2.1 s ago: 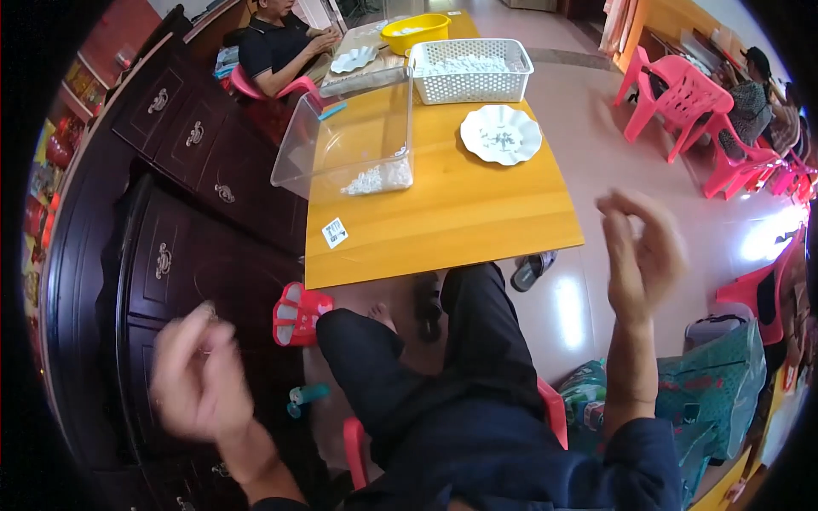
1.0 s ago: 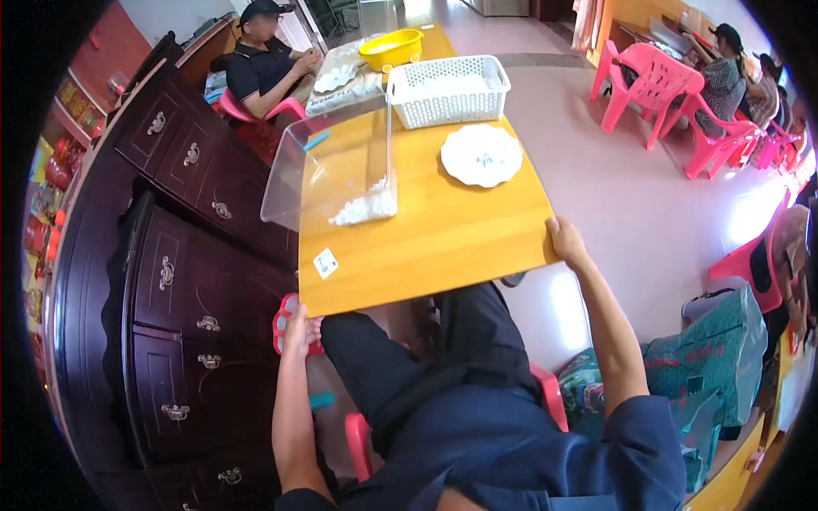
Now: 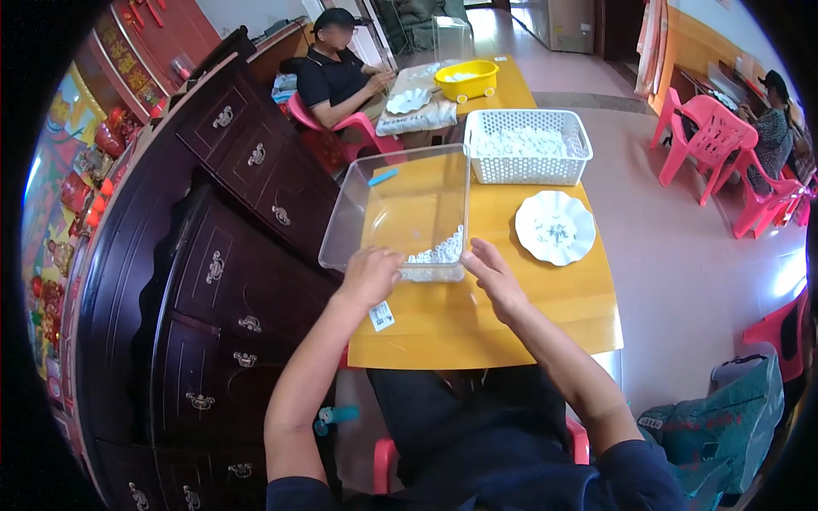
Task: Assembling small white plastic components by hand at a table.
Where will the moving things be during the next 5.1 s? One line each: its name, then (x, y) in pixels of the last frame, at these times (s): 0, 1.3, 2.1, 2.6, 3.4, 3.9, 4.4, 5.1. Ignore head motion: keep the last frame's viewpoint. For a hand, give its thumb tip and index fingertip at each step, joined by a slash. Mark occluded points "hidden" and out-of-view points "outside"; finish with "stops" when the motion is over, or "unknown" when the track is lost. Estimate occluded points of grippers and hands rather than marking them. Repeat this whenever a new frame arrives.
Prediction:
clear plastic bin: (403, 213) (382, 228) (401, 211) (402, 199) stops
white scalloped plate: (555, 227) (555, 227) (555, 227) (555, 227) (555, 227) (557, 239) (553, 243) (548, 256)
handful of small white plastic pieces: hidden (455, 267) (426, 225) (417, 258) (494, 278) (485, 289) stops
left hand: (400, 273)/(400, 260) (445, 283)/(459, 250) (428, 228)/(429, 223) (411, 231)/(415, 242) (499, 284)/(493, 275) (460, 285)/(468, 268) (475, 299)/(483, 285) (493, 306)/(497, 290)
right hand: (466, 257)/(476, 240) (466, 279)/(465, 240) (458, 251)/(460, 220) (448, 212)/(453, 185) (548, 276)/(547, 258) (537, 302)/(540, 272) (542, 306)/(544, 279) (552, 313)/(550, 289)

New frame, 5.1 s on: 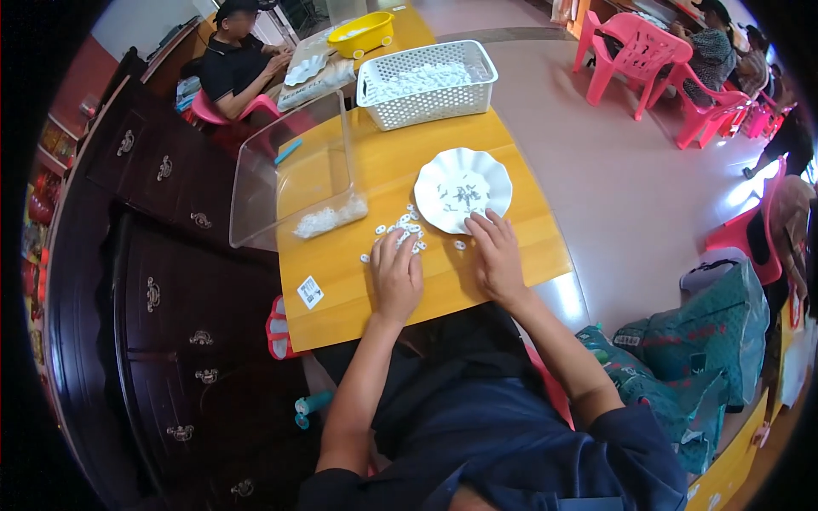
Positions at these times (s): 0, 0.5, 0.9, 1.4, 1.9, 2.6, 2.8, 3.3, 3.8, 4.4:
left hand: (415, 256)/(415, 237) (453, 238)/(447, 208) (451, 237)/(449, 214) (450, 237)/(450, 219) (433, 231)/(433, 225) (388, 281)/(387, 272) (392, 283)/(391, 275) (443, 302)/(443, 296) (444, 306)/(444, 294) (442, 309)/(441, 298)
right hand: (481, 248)/(471, 224) (491, 258)/(486, 244) (483, 252)/(481, 241) (476, 248)/(478, 242) (477, 249)/(478, 239) (428, 247)/(431, 245) (431, 251)/(435, 247) (450, 304)/(447, 305) (457, 298)/(451, 306) (451, 300)/(449, 312)

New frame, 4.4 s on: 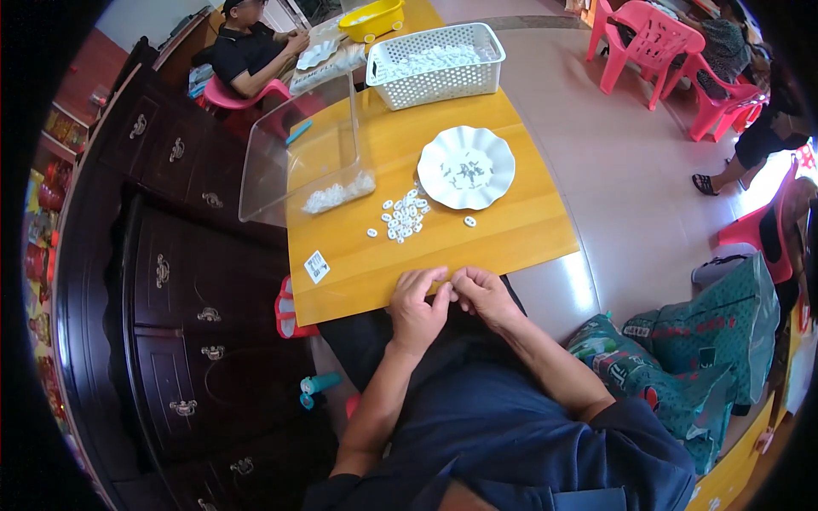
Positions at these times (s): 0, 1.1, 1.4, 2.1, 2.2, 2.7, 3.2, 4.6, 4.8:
small white oval plastic piece: (450, 285) (452, 278) (452, 276) (453, 276) (459, 269) (490, 246) (497, 243) (474, 257) (462, 266)
small white oval plastic piece: (470, 221) (470, 221) (470, 221) (470, 221) (470, 221) (472, 224) (479, 271) (459, 276) (440, 271)
left hand: (445, 284)/(444, 273) (441, 279)/(439, 280) (440, 278)/(438, 279) (446, 277)/(443, 277) (448, 272)/(446, 269) (469, 231)/(470, 217) (474, 266)/(480, 270) (463, 282)/(460, 266) (443, 278)/(441, 261)
right hand: (455, 276)/(452, 288) (456, 277)/(450, 273) (456, 277)/(451, 274) (458, 275)/(453, 272) (463, 270)/(458, 266) (492, 249)/(488, 242) (502, 244)/(496, 238) (480, 257)/(474, 248) (466, 267)/(461, 258)

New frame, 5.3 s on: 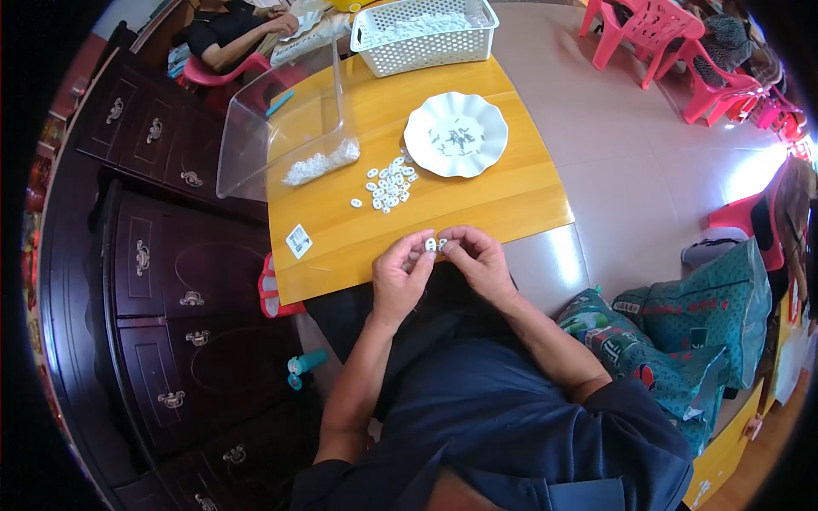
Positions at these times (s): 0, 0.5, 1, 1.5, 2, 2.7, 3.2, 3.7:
small white oval plastic piece: (442, 244) (440, 250) (442, 248) (445, 250) (461, 239) (489, 214) (508, 196) (508, 196)
small white oval plastic piece: (431, 244) (436, 247) (441, 243) (444, 246) (460, 237) (488, 212) (508, 194) (508, 194)
left hand: (431, 253)/(430, 233) (442, 258)/(444, 237) (448, 250)/(444, 232) (451, 252)/(449, 236) (442, 250)/(432, 222) (399, 221)/(393, 208) (399, 220)/(395, 220) (453, 239)/(450, 240)
right hand: (446, 245)/(441, 238) (446, 248)/(439, 248) (456, 237)/(447, 243) (456, 242)/(448, 248) (470, 232)/(465, 239) (518, 185)/(527, 190) (475, 224)/(477, 229) (466, 232)/(453, 246)

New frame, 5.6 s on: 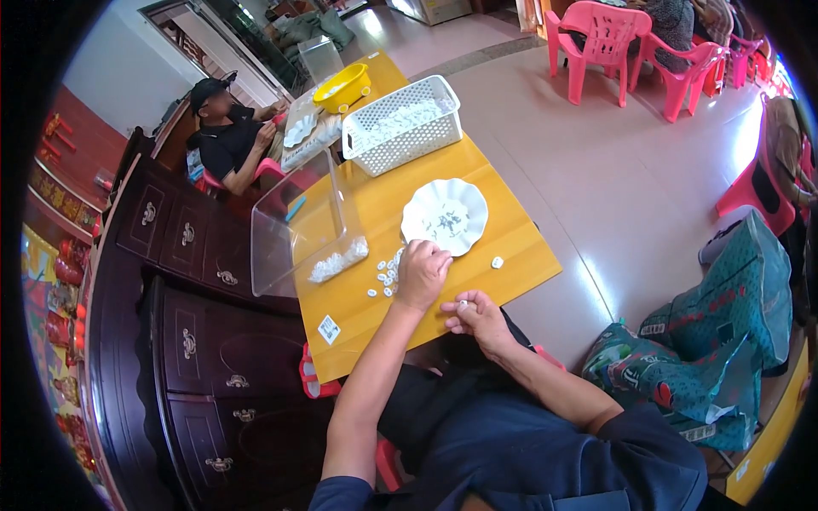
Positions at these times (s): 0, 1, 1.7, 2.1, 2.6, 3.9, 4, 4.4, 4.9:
small white oval plastic piece: (463, 304) (449, 320) (445, 322) (446, 318) (446, 320) (453, 310) stops
left hand: (448, 262)/(448, 257) (440, 316)/(442, 315) (436, 321)/(435, 319) (430, 321)/(432, 321) (434, 322)/(434, 322) (419, 305)/(425, 298) (426, 310)/(431, 302) (433, 315)/(436, 305) (433, 316)/(437, 307)
right hand: (459, 304)/(455, 300) (455, 314)/(450, 319) (450, 320)/(447, 324) (449, 319)/(445, 317) (447, 321)/(446, 320) (456, 309)/(454, 306) (453, 311)/(452, 308) stops

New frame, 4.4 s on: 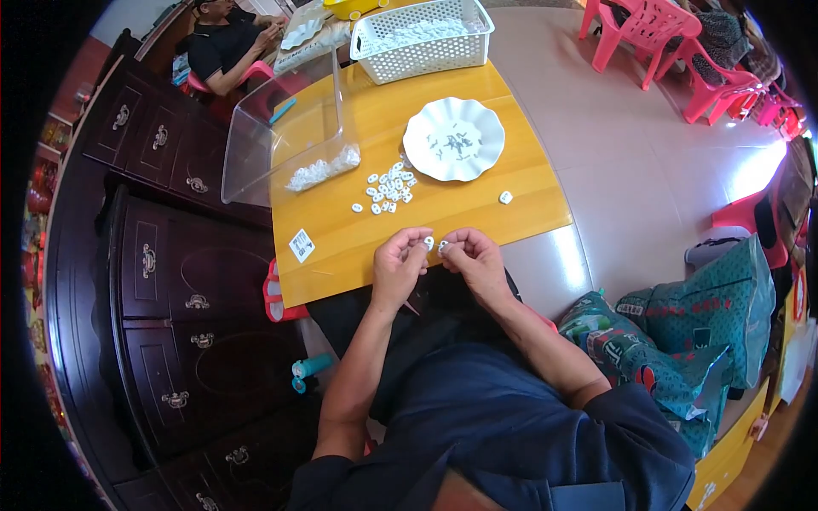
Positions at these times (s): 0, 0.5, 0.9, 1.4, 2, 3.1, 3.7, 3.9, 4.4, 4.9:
small white oval plastic piece: (444, 247) (442, 247) (437, 250) (441, 246) (441, 249) (475, 209) (491, 196) stops
small white oval plastic piece: (428, 243) (430, 243) (434, 245) (439, 243) (440, 245) (475, 208) (491, 195) stops
left hand: (425, 243)/(430, 232) (424, 244)/(430, 235) (427, 247)/(433, 237) (445, 257)/(445, 230) (444, 253)/(444, 237) (472, 213)/(470, 201) (465, 186)/(455, 160) (468, 187)/(456, 163) (470, 185)/(455, 160) (470, 184)/(465, 176)
right hand: (446, 247)/(444, 245) (444, 248)/(443, 246) (443, 248)/(441, 246) (447, 243)/(442, 247) (453, 241)/(443, 246) (474, 233)/(471, 246) (455, 240)/(455, 252) (455, 240)/(454, 251) (453, 240)/(455, 251) (461, 239)/(463, 249)

